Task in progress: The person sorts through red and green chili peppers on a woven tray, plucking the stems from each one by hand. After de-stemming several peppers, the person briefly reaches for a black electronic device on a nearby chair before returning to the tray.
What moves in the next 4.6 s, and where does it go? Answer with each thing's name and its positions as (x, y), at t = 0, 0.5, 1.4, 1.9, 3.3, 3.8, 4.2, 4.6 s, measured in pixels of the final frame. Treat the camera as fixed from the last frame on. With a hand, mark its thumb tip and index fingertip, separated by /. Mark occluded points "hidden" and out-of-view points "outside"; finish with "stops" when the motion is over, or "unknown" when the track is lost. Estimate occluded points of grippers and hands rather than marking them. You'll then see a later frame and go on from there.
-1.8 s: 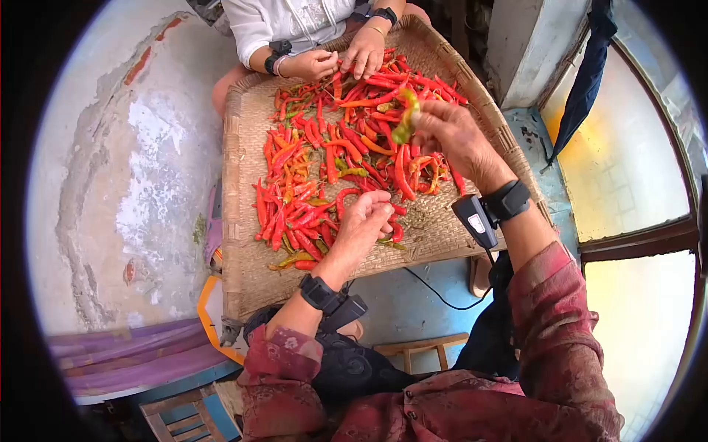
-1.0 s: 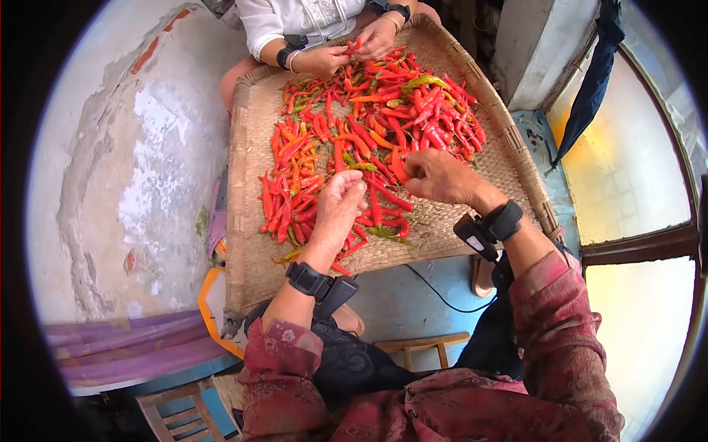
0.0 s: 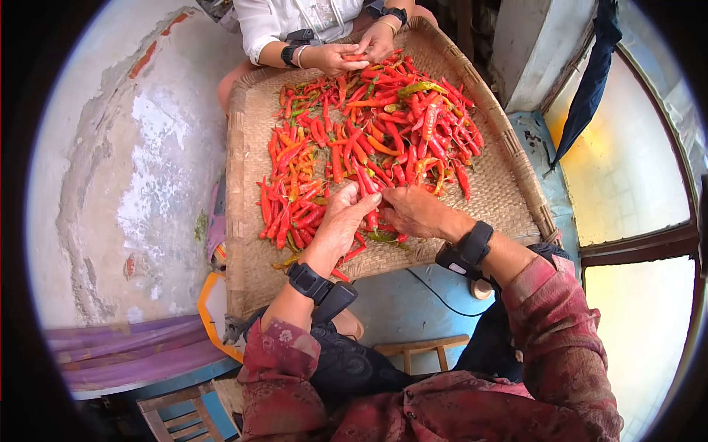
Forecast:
red chili pepper: (367, 186) (424, 94) hidden hidden hidden hidden hidden hidden
red chili pepper: hidden (349, 184) (373, 193) (384, 172) hidden hidden hidden hidden
red chili pepper: hidden hidden hidden hidden (385, 198) (379, 200) (434, 110) (459, 123)
red chili pepper: hidden hidden hidden hidden hidden hidden (340, 174) (362, 187)
left hand: (377, 193)/(378, 187) (357, 182)/(368, 186) (376, 219)/(375, 207) (361, 200)/(357, 190) (365, 207)/(367, 189) (366, 207)/(369, 192) (339, 175)/(341, 172) (354, 171)/(352, 163)
right hand: (382, 215)/(392, 206) (406, 123)/(406, 131) (391, 203)/(392, 192) (404, 182)/(409, 178) (424, 114)/(431, 100) (389, 214)/(399, 208) (434, 128)/(442, 117) (369, 203)/(378, 197)

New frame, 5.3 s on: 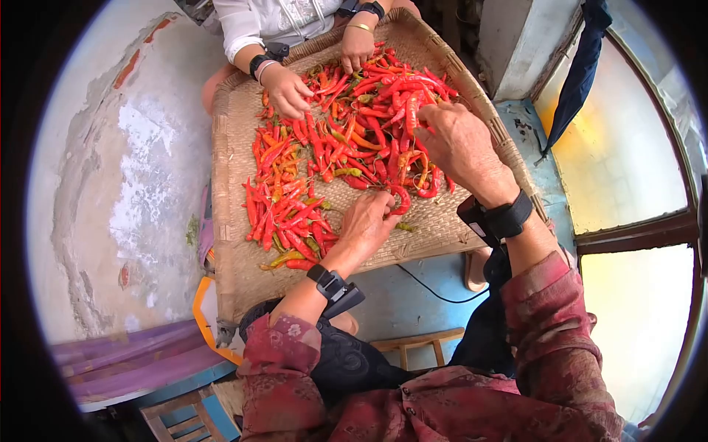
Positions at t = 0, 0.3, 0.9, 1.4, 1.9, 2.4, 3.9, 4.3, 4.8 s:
curved red chili pepper: (400, 200) (378, 188) (410, 138) hidden hidden hidden hidden hidden hidden
slender green chili pepper: (405, 227) (405, 227) (390, 231) (355, 189) (421, 99) (435, 93) stops
red chili pepper: hidden hidden hidden hidden hidden hidden (313, 194) (341, 198) (364, 166)
orange chili pepper: hidden hidden hidden hidden hidden hidden (300, 179) (328, 185) (349, 205)
left hand: (394, 214)/(389, 204) (388, 211)/(381, 209) (374, 230)/(379, 219) (367, 192)/(371, 197) (342, 177)/(339, 172) (344, 180)/(357, 154) (321, 198)/(311, 181) (336, 212)/(333, 185) (326, 214)/(325, 191)
right hand: (423, 133)/(432, 126) (406, 162)/(415, 162) (428, 148)/(433, 140) (376, 208)/(386, 200) (429, 116)/(443, 109) (412, 142)/(425, 136) (416, 125)/(430, 121) (347, 204)/(345, 181) (387, 162)/(382, 158)

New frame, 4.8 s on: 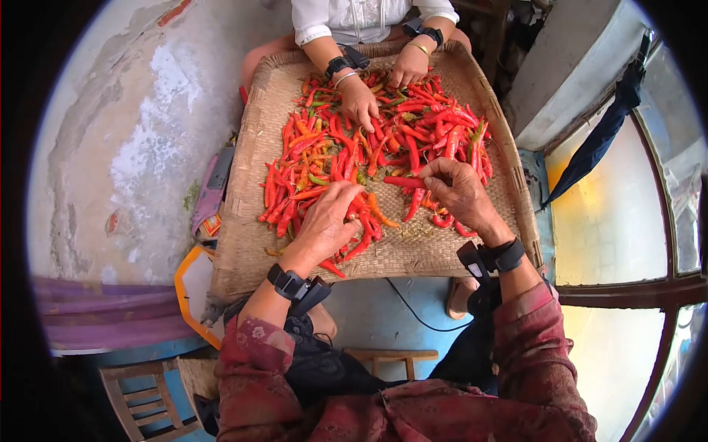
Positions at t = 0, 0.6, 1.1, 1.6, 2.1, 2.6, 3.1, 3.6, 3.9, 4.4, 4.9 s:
red chili pepper: (405, 181) (451, 168) hidden hidden hidden hidden hidden hidden hidden hidden hidden
red chili pepper: hidden hidden (373, 198) (415, 175) hidden hidden hidden hidden hidden hidden hidden
curved yellow-green chili pepper: hidden hidden (367, 215) (367, 215) (377, 213) (418, 204) (453, 196) stops
orange chili pepper: (378, 210) (378, 210) (378, 210) (378, 213) (377, 215) (377, 216) (388, 202) (379, 210) (422, 187) (463, 185) (463, 185)
curved red chili pepper: hidden (388, 235) (388, 235) (388, 235) (388, 235) (388, 235) (388, 235) (388, 235) (388, 235) (393, 220) (479, 164)
left hand: (355, 216)/(361, 194) (357, 213)/(355, 201) (359, 194)/(356, 178) (344, 184)/(340, 173) (367, 190)/(365, 178) (366, 220)/(369, 211) (361, 224)/(368, 221) (372, 216)/(378, 204) (375, 212)/(378, 200) (380, 224)/(380, 215) (377, 237)/(384, 225)
right hand: (427, 183)/(423, 179) (472, 158)/(467, 149) (403, 210)/(399, 187) (435, 188)/(439, 187) (391, 228)/(396, 223) (430, 194)/(434, 185) (393, 225)/(389, 215) (391, 215)/(392, 205) (443, 196)/(443, 189) (406, 228)/(410, 217) (481, 166)/(483, 162)

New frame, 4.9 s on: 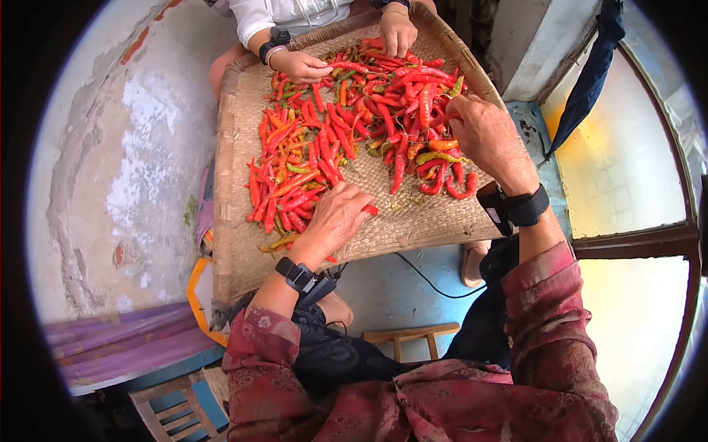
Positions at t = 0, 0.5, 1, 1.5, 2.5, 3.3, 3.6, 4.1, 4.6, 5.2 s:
red chili pepper: (368, 209) (365, 193) hidden hidden hidden hidden hidden hidden hidden hidden
red chili pepper: hidden hidden (331, 159) (348, 165) hidden hidden hidden hidden hidden hidden
left hand: (364, 215)/(369, 201) (366, 202)/(361, 189) (338, 170)/(329, 145) (347, 180)/(348, 153) (349, 198)/(359, 187) (336, 179)/(336, 171) (333, 181)/(334, 175) (348, 186)/(347, 181) (355, 202)/(354, 187) (337, 172)/(342, 178)
right hand: (455, 119)/(457, 114) (378, 194)/(386, 190) (466, 98)/(476, 95) (430, 130)/(442, 124) (423, 146)/(429, 143) (371, 189)/(379, 171) (374, 188)/(383, 180) (430, 136)/(441, 136) (404, 166)/(412, 163) (385, 201)/(397, 192)

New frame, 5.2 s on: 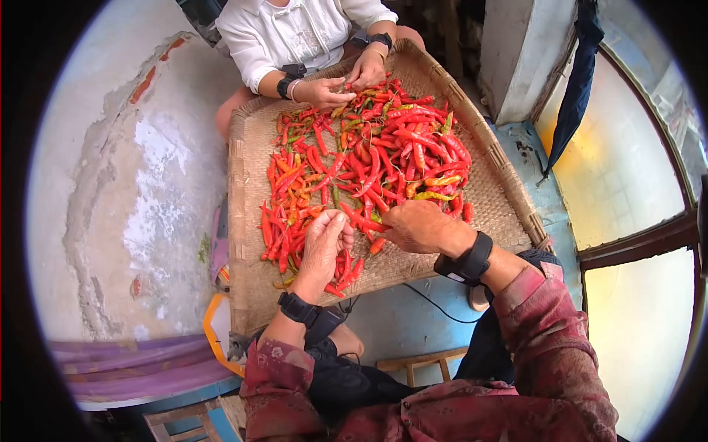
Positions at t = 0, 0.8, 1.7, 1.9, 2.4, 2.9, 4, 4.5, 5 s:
red chili pepper: hidden (368, 190) (366, 227) (365, 231) hidden hidden hidden hidden hidden
left hand: (341, 214)/(346, 219) (361, 192)/(360, 183) (358, 228)/(362, 220) (340, 218)/(344, 215) (361, 225)/(362, 218) (356, 218)/(354, 212) (359, 232)/(351, 221) (358, 234)/(368, 222) (359, 222)/(354, 214)
right hand: (387, 238)/(397, 229) (413, 180)/(421, 174) (367, 239)/(376, 226) (368, 249)/(379, 234) (416, 182)/(407, 151) (415, 188)/(426, 182) (365, 226)/(370, 211) (431, 140)/(441, 123) (366, 238)/(370, 223)

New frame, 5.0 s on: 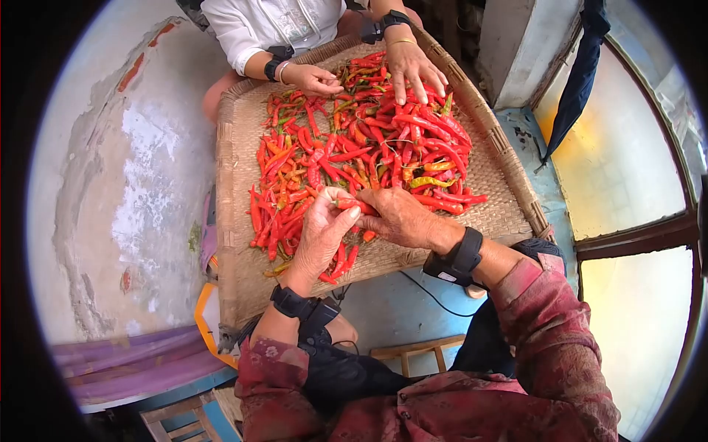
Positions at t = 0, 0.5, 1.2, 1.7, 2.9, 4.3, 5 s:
orange-red chili pepper: (353, 206) (425, 104) hidden hidden hidden hidden hidden
left hand: (352, 206)/(347, 198) (364, 220)/(352, 209) (362, 220)/(357, 214) (327, 198)/(337, 210) (354, 198)/(349, 188) (372, 228)/(367, 220) (343, 208)/(365, 175)
right hand: (360, 224)/(364, 207) (425, 132)/(433, 127) (415, 192)/(415, 189) (369, 225)/(362, 201) (362, 207)/(369, 201) (378, 222)/(381, 212) (417, 146)/(414, 122)

